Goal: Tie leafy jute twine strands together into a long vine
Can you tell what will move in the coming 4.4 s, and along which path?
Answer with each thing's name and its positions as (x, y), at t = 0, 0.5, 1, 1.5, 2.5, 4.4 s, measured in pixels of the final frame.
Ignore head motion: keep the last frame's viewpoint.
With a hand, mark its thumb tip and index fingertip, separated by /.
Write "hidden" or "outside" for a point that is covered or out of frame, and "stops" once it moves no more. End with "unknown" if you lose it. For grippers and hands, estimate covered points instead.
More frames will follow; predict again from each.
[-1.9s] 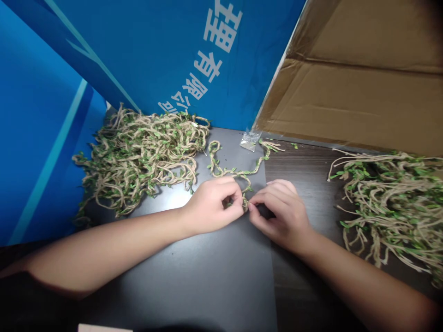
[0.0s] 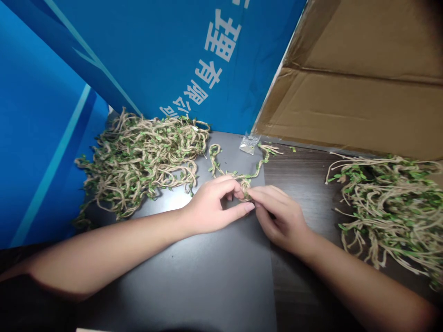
leafy jute twine strand: (240, 181) (240, 180) (241, 181) (240, 183) (235, 189) (139, 98)
left hand: (252, 206)/(240, 201) (246, 195)/(237, 204) (245, 195)/(239, 204) (239, 198)/(235, 206) (227, 182)/(222, 180) unknown
right hand: (257, 207)/(243, 195) (257, 207)/(241, 194) (256, 209)/(242, 194) (254, 201)/(251, 200) (248, 235)/(258, 238) (271, 190)/(261, 190)

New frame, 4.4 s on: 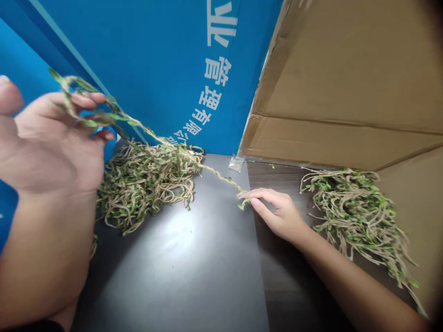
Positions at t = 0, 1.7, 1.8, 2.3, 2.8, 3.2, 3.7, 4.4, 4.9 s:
leafy jute twine strand: (156, 138) (203, 189) (203, 189) hidden hidden hidden hidden hidden hidden
leafy jute twine strand: hidden (323, 172) (324, 182) (314, 187) (304, 192) (267, 187) (220, 157) (218, 187) (172, 221)
leafy jute twine strand: hidden (250, 220) (246, 226) (246, 226) (246, 226) (246, 226) (254, 225) (241, 194) (248, 198)
right hand: (253, 200)/(246, 200) (342, 157)/(350, 141) (346, 163)/(349, 149) unknown

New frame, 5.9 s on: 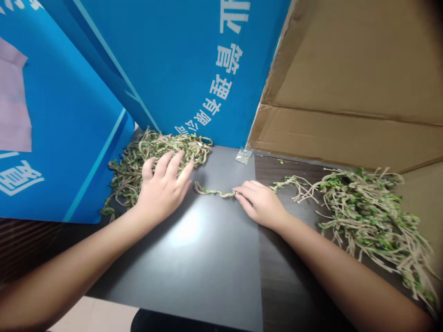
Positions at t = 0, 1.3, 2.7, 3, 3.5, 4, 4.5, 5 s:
leafy jute twine strand: (248, 193) (243, 194) (239, 197) stops
left hand: (192, 184)/(196, 166) (233, 197)/(234, 199) (234, 200)/(233, 205) (233, 200)/(231, 205) stops
right hand: (238, 196)/(233, 194) (240, 202)/(238, 196) (242, 204)/(241, 206) (240, 203)/(239, 203) (243, 201)/(242, 203) (238, 203)/(240, 205) (242, 201)/(242, 202) (237, 203)/(238, 203)

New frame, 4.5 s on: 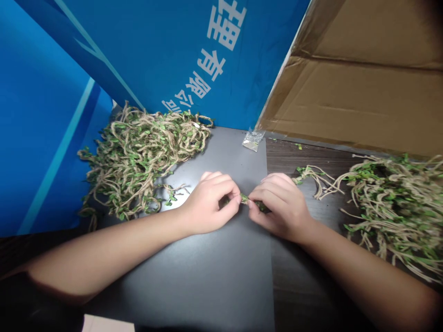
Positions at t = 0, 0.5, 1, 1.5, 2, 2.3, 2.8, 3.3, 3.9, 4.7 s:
left hand: (238, 198)/(235, 205) (238, 199)/(234, 204) (237, 195)/(235, 201) (238, 195)/(235, 201) (237, 196)/(235, 201) (239, 198)/(236, 204) (246, 202)/(245, 205) (244, 204)/(248, 202) (245, 203)/(241, 204) (246, 200)/(240, 202)

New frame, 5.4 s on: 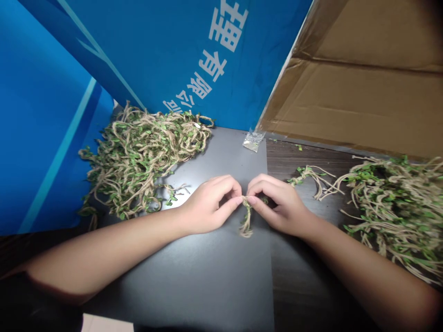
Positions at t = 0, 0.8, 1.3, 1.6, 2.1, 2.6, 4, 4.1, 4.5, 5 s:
right hand: (249, 200)/(250, 202) (253, 201)/(250, 200) (252, 202)/(249, 203) (253, 197)/(251, 200) (249, 201)/(249, 203) (255, 193)/(256, 198) (254, 191)/(251, 194) (256, 190)/(255, 195) (259, 192)/(252, 191) (265, 194)/(259, 201)

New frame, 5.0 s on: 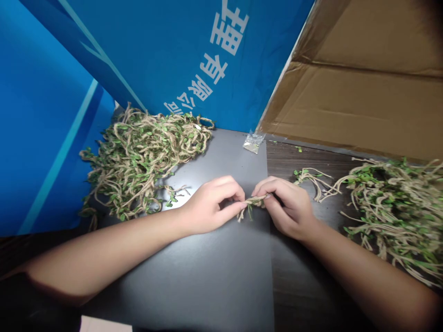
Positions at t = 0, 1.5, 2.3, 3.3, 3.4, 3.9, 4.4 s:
leafy jute twine strand: (258, 200) (264, 197) (262, 194) (255, 197) (255, 197) (249, 203) (250, 201)
left hand: (247, 205)/(242, 207) (242, 203)/(246, 201) (234, 195)/(242, 197) (238, 197)/(244, 204) (238, 198)/(243, 204) (249, 209)/(248, 199) (246, 205)/(243, 209)
right hand: (265, 196)/(259, 203) (260, 190)/(269, 182) (249, 200)/(263, 159) (249, 203)/(246, 200) (249, 204)/(248, 202) (251, 209)/(247, 210) (254, 208)/(251, 211)

